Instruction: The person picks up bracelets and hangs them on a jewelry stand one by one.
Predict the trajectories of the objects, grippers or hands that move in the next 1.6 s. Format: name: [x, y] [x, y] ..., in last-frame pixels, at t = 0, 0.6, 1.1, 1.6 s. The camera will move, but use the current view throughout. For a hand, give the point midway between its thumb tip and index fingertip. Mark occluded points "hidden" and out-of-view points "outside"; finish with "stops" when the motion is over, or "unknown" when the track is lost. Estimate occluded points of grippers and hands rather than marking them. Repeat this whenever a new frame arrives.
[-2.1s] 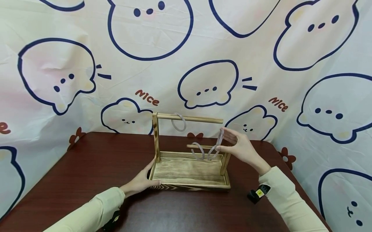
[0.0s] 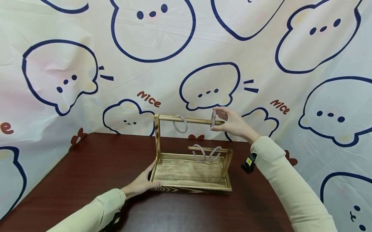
translucent pale lilac bangle: [213, 119] [205, 121] [203, 124] [202, 125]
right hand: [208, 119] [199, 121] [197, 123] [196, 124]

